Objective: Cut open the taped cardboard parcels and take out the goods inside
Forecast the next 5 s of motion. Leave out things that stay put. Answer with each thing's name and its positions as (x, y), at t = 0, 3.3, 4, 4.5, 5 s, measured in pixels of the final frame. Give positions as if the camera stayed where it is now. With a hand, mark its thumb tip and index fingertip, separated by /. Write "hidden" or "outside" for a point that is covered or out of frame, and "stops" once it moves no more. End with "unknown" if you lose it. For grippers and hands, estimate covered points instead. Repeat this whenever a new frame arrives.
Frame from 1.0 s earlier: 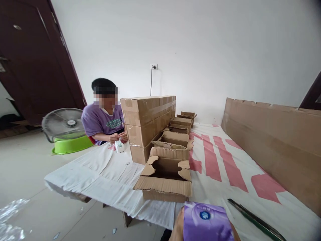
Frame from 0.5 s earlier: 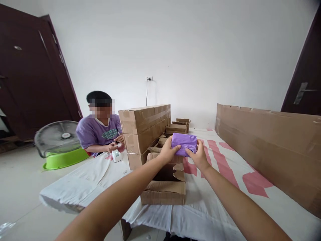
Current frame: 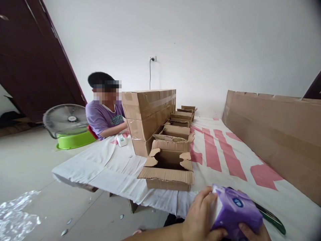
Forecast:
purple tissue pack: (236, 212) hidden (168, 185) (165, 174) (164, 173)
small open cardboard box with taped flap: (168, 171) hidden (172, 166) (169, 152) (169, 152)
right hand: (237, 217)/(239, 199) (185, 124)/(187, 123) unknown

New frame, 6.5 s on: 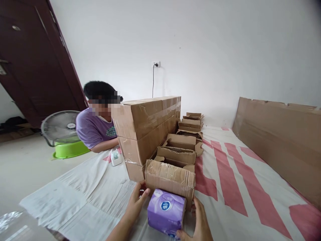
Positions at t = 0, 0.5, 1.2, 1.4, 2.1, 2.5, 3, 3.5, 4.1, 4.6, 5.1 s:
left hand: (149, 188)/(149, 182) (148, 189)/(143, 197) (149, 213)/(153, 200) (151, 217)/(156, 200) (152, 210)/(157, 198) stops
right hand: (180, 229)/(194, 198) outside/(180, 233) (180, 239)/(180, 229) outside/(181, 228) (178, 238)/(179, 230) stops

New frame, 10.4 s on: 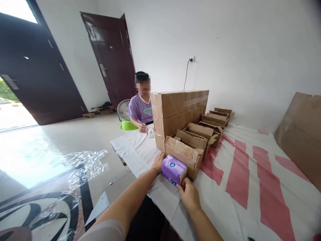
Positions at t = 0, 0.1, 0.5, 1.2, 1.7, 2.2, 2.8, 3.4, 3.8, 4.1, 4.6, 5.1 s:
right hand: (180, 184)/(181, 185) (180, 184)/(182, 186) (178, 186)/(182, 188) (179, 183)/(182, 183) (179, 183)/(182, 181) (179, 183)/(181, 183) (180, 184)/(181, 185) (183, 186)/(183, 186) (192, 179)/(193, 181) (191, 179)/(192, 182) (186, 173)/(187, 173) (171, 144)/(170, 145)

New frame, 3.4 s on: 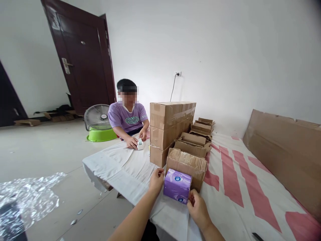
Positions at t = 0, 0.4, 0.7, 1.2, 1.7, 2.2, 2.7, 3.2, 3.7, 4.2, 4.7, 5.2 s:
left hand: (164, 172)/(165, 172) (167, 157)/(167, 152) (173, 154)/(173, 152) (173, 154)/(173, 154) (170, 152)/(174, 151) (170, 154)/(173, 152) (170, 154)/(173, 151) (170, 155)/(173, 151) (170, 155)/(173, 151) (170, 156)/(173, 151) stops
right hand: (189, 199)/(189, 200) (197, 189)/(197, 192) (196, 190)/(197, 193) (195, 185)/(195, 185) (173, 155)/(172, 157) (175, 155)/(175, 156) (174, 157)/(174, 158) (176, 157)/(176, 157) (175, 156)/(175, 156) (177, 155)/(176, 155) (173, 158)/(171, 158) (177, 153)/(177, 152)

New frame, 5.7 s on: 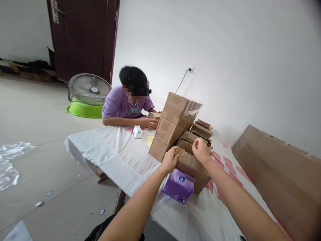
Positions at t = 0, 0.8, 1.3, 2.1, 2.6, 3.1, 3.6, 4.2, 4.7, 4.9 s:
left hand: (178, 155)/(180, 149) (180, 156)/(182, 150) (180, 156)/(182, 150) (181, 157)/(180, 147) (182, 156)/(180, 149) (182, 156)/(182, 150) (182, 157)/(184, 154) (183, 157)/(184, 155) (184, 158)/(184, 153) (184, 157)/(183, 152)
right hand: (194, 146)/(191, 144) (189, 151)/(187, 152) (190, 148)/(190, 150) outside outside (189, 156)/(187, 154) (186, 153)/(185, 153) (186, 152)/(185, 153) (190, 149)/(187, 149) (191, 155)/(187, 150)

